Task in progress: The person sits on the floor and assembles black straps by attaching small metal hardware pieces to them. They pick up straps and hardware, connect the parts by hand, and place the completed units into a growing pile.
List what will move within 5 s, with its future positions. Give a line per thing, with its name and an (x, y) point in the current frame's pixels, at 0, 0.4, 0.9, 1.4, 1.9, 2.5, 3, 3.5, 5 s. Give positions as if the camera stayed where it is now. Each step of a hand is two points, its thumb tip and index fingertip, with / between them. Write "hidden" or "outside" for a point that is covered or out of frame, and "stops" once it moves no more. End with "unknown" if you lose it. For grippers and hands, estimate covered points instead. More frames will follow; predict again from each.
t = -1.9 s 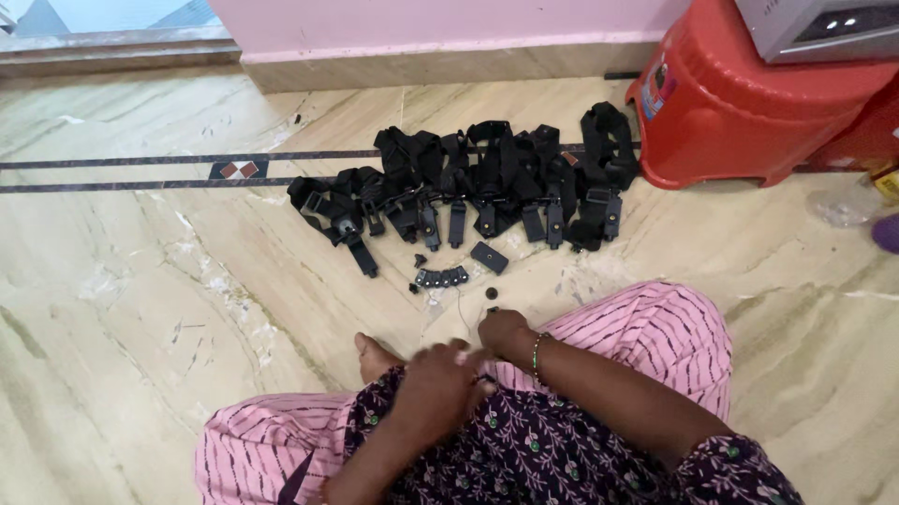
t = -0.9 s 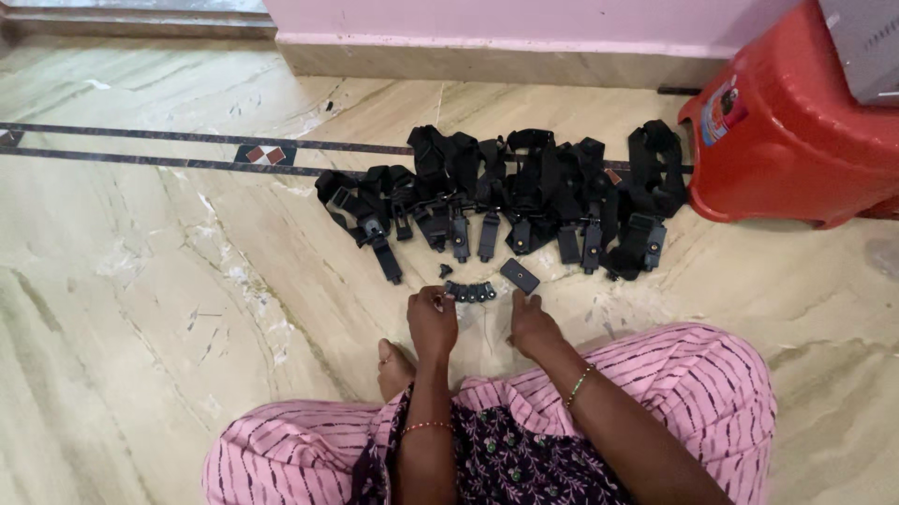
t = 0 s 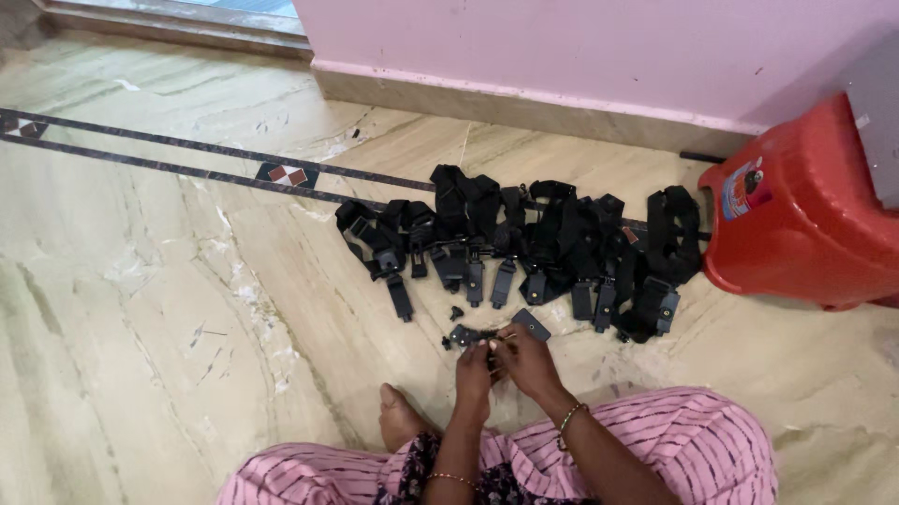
black rectangular phone clamp: (532, 324) (532, 324) (524, 313) (517, 335) (508, 339) (511, 335) (508, 336) (503, 340) (498, 333)
small black thumb screw: (493, 351) (516, 351) hidden hidden hidden hidden hidden hidden hidden
black head strap bundle with clamps: (545, 234) (545, 234) (545, 234) (545, 234) (545, 234) (545, 234) (545, 234) (545, 234) (560, 261)
left hand: (480, 342)/(495, 344) (520, 347)/(518, 349) (489, 338)/(482, 332) (414, 341)/(419, 333) (447, 316)/(436, 308) (440, 339)/(437, 323) (425, 331)/(420, 318) (450, 350)/(433, 317) (505, 348)/(490, 323)
right hand: (493, 343)/(501, 335) (527, 344)/(523, 337) (548, 347)/(538, 323) (537, 354)/(520, 331) (530, 368)/(513, 342) (514, 354)/(510, 342) (512, 350)/(508, 339) (521, 348)/(516, 340) (577, 314)/(581, 295)

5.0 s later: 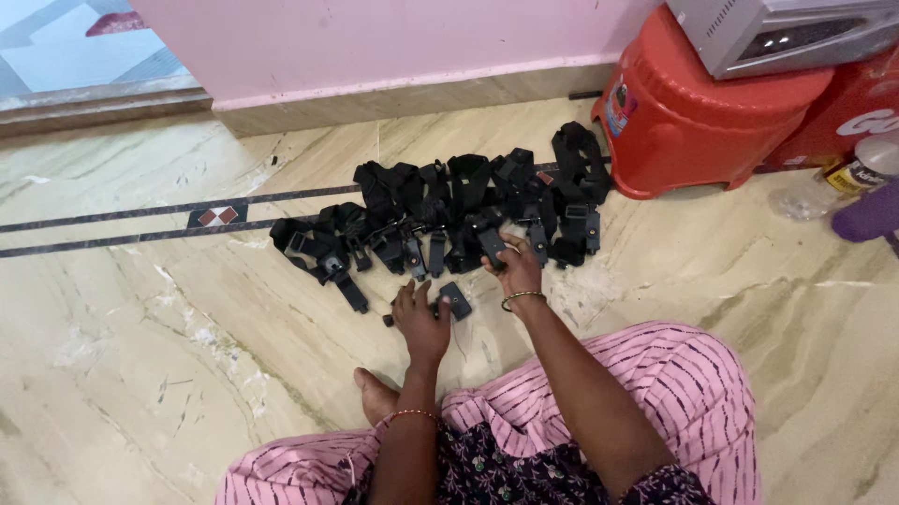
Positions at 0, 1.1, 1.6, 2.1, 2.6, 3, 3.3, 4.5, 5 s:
black head strap with buckle and clamp: (310, 251) (310, 251) (310, 251) (310, 251) (310, 251) (310, 251) (310, 251) (269, 247) (230, 271)
black head strap bundle with clamps: (480, 210) (368, 256) (371, 257) (374, 274) (212, 263) (229, 315) (239, 315) (158, 313) (158, 313)
black head strap with clamp: (517, 189) (474, 219) (477, 207) (473, 244) (472, 236) (463, 238) stops
left hand: (446, 297)/(427, 280) (343, 279)/(352, 263) (351, 280)/(359, 266) (378, 280)/(373, 261) (257, 256)/(224, 257) (295, 309)/(240, 335) (303, 323)/(259, 337) (325, 286)/(309, 268) (333, 273)/(308, 251)
right hand: (499, 248)/(500, 231) (456, 282)/(452, 256) (483, 239)/(487, 225) (420, 308)/(409, 280) (466, 266)/(462, 263) (443, 290)/(439, 285) (422, 346)/(417, 339) (426, 362)/(431, 360) (424, 364)/(431, 359)

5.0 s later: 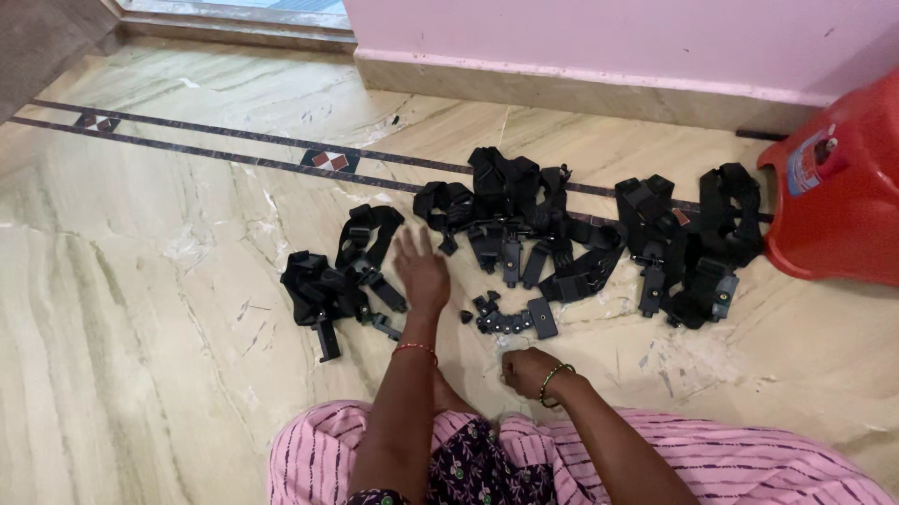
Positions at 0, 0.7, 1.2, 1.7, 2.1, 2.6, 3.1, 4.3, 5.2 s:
black head strap with clamp: (444, 209) (444, 209) (444, 209) (443, 207) (403, 204) (393, 208) stops
black head strap with clamp: (487, 191) (487, 191) (487, 191) (487, 191) (487, 191) (487, 191) (440, 190) (420, 201) (420, 201)
black head strap with clamp: (520, 191) (520, 191) (520, 191) (520, 191) (520, 191) (520, 191) (520, 191) (477, 173) (450, 193)
left hand: (439, 255)/(422, 226) (357, 259)/(316, 248) (403, 258)/(373, 237) (505, 261)/(492, 232) (446, 264)/(431, 246) (515, 271)/(516, 251) (432, 263)/(435, 252) (462, 199)/(455, 196) (456, 247)/(448, 246)

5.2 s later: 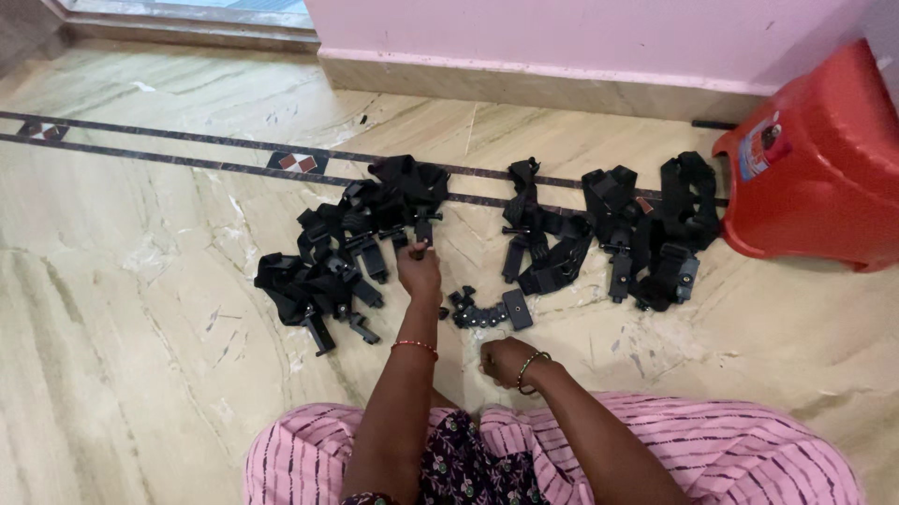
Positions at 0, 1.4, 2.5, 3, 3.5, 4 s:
black head strap with clamp: (556, 254) (556, 254) (547, 249) (543, 232) hidden hidden
black head strap with clamp: (614, 210) (614, 210) (614, 210) (614, 210) (614, 210) (597, 204)
left hand: (431, 246)/(423, 246) (691, 423)/(715, 402) outside outside outside (606, 468)/(603, 498)
right hand: (480, 369)/(491, 369) (475, 364)/(481, 363) (545, 299)/(543, 271) (528, 233)/(547, 223) (577, 273)/(587, 247) (572, 267)/(579, 247)

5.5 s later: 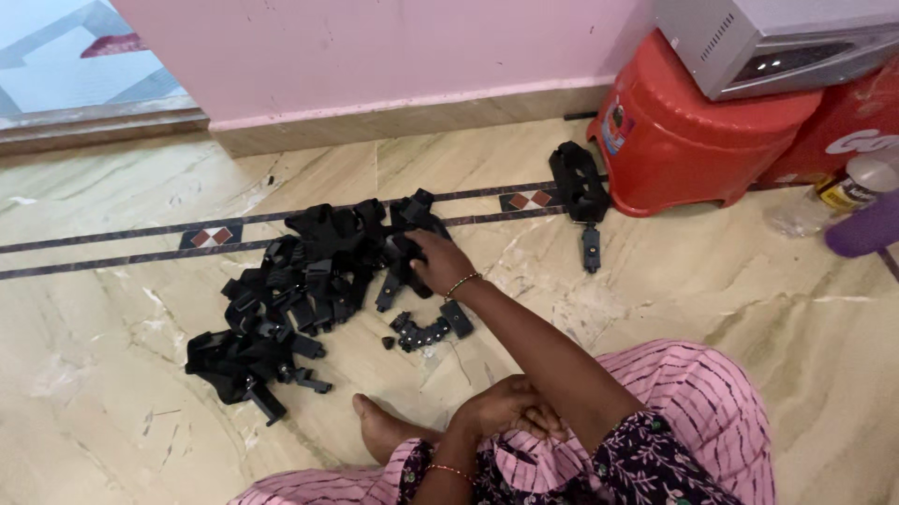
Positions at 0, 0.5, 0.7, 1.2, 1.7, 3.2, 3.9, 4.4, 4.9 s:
black rectangular phone clamp: (457, 318) (457, 318) (457, 318) (457, 318) (467, 312) (502, 290) stops
black head strap with clamp: (580, 188) (580, 185) (542, 191) (461, 228) stops
left hand: (546, 393)/(560, 401) (552, 386)/(562, 402) (547, 385)/(555, 401) (541, 407)/(551, 407) (469, 365)/(464, 351) (441, 353)/(435, 331) (443, 353)/(436, 332) (445, 345)/(434, 325) (451, 329)/(446, 323)
right hand: (418, 267)/(415, 236) (574, 258)/(581, 229) (525, 257)/(525, 233) (448, 305)/(439, 287) (481, 328)/(461, 309) (471, 334)/(459, 314) (468, 335)/(461, 326) (468, 325)/(461, 309) (458, 331)/(452, 306)

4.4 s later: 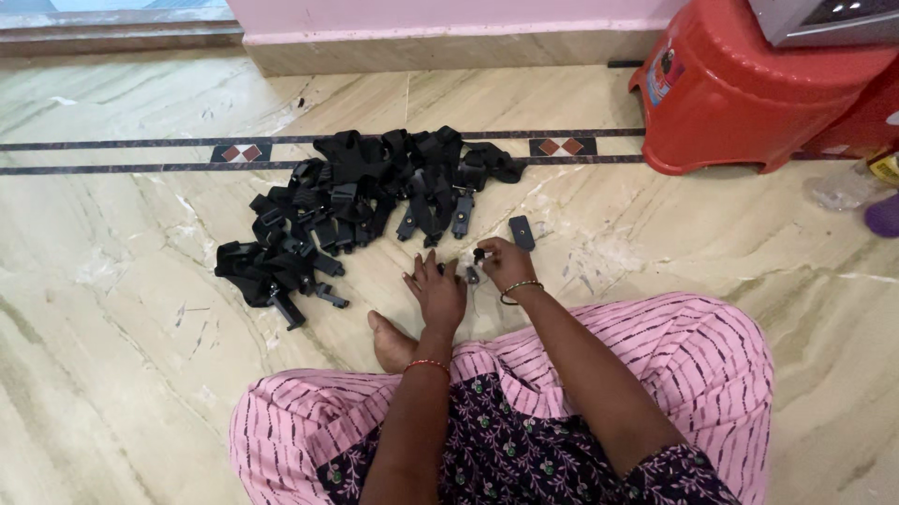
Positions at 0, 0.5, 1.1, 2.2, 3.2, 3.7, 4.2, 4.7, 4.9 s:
left hand: (464, 280)/(454, 260) (472, 264)/(467, 258) (464, 264)/(455, 255) (470, 264)/(466, 256) (456, 254)/(464, 261) (446, 251)/(459, 254) (459, 254)/(463, 252) (443, 248)/(453, 256) (443, 252)/(458, 249)

